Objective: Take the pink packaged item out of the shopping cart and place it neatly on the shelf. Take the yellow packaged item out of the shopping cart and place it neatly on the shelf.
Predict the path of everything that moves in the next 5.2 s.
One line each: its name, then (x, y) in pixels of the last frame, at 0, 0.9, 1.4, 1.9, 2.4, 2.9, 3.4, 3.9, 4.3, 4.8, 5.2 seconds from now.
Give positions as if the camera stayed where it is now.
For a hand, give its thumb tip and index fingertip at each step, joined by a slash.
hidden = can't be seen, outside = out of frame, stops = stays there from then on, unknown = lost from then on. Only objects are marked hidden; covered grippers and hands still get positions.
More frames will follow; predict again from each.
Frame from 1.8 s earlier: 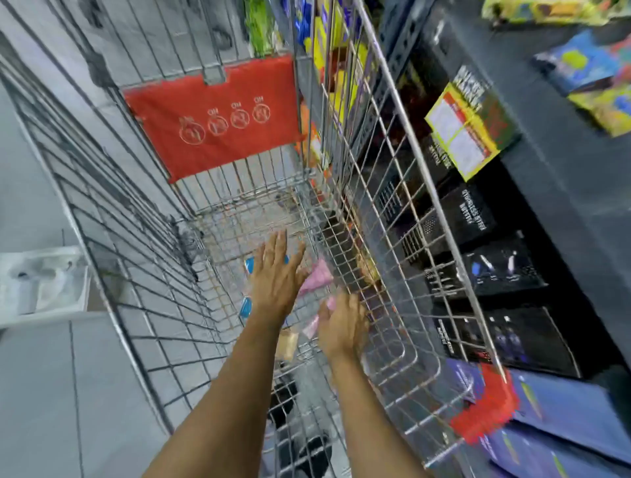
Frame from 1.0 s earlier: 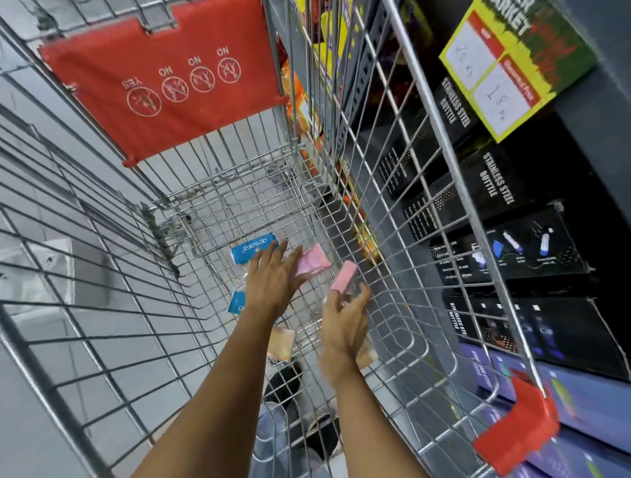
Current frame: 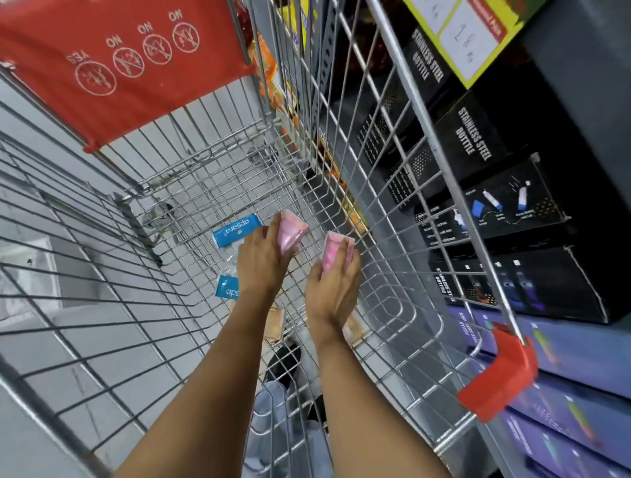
pink packet: (291, 232) hidden hidden outside outside outside outside outside stops
pink packet: (336, 252) hidden hidden outside outside outside outside outside stops
yellow packet: (354, 330) (354, 330) (354, 330) (354, 330) (354, 330) (354, 330) (354, 330) (354, 330) (354, 330) (319, 326) (291, 323)

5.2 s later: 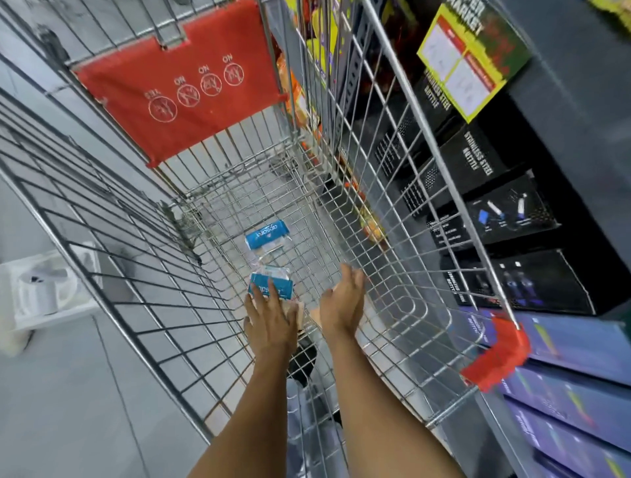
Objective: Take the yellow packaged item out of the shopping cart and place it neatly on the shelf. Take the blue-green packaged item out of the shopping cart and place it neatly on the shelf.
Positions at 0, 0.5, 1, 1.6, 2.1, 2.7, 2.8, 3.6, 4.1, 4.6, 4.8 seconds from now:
yellow packet: (293, 312) (289, 308) (302, 302) (590, 204) outside outside outside outside outside outside outside
yellow packet: (317, 316) (334, 282) (360, 275) outside outside outside outside outside outside outside outside
left hand: (294, 300)/(266, 279) (306, 306)/(263, 287) (316, 299)/(270, 267) (608, 269)/(542, 104) unknown
right hand: (330, 290)/(342, 263) (316, 299)/(336, 269) (344, 287)/(374, 264) outside outside outside outside outside outside unknown

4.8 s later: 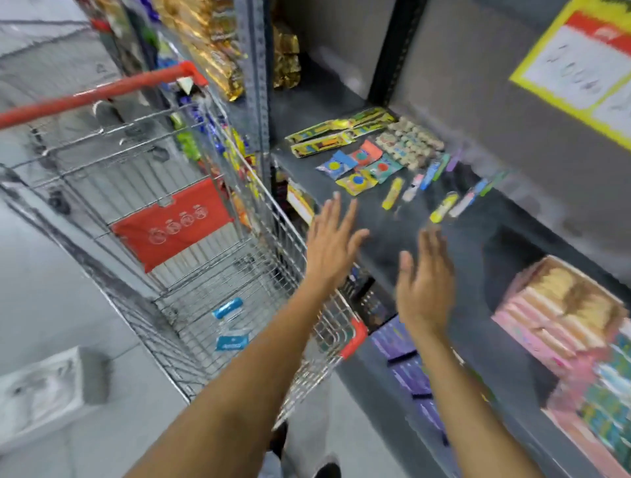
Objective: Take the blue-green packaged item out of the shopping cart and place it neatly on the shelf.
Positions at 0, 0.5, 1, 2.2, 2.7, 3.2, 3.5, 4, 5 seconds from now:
blue-green Apsara eraser pack: (229, 309) (229, 309) (230, 308) (221, 319) (237, 302) (276, 202) (434, 228) outside (617, 412)
blue-green Apsara eraser pack: (233, 341) (233, 341) (241, 334) (254, 323) (269, 294) (339, 213) (508, 256) outside outside
left hand: (362, 230)/(351, 201) (218, 305)/(205, 288) (232, 313)/(219, 299) (232, 329)/(206, 314) (247, 310)/(226, 295) (289, 222)/(258, 196) (451, 263)/(426, 225) outside/(614, 398) (592, 412)/(604, 389)
right hand: (409, 254)/(425, 234) (242, 339)/(246, 317) (244, 337)/(249, 325) (249, 335)/(259, 309) (261, 303)/(281, 281) (325, 225)/(360, 205) (488, 266)/(530, 265) outside outside

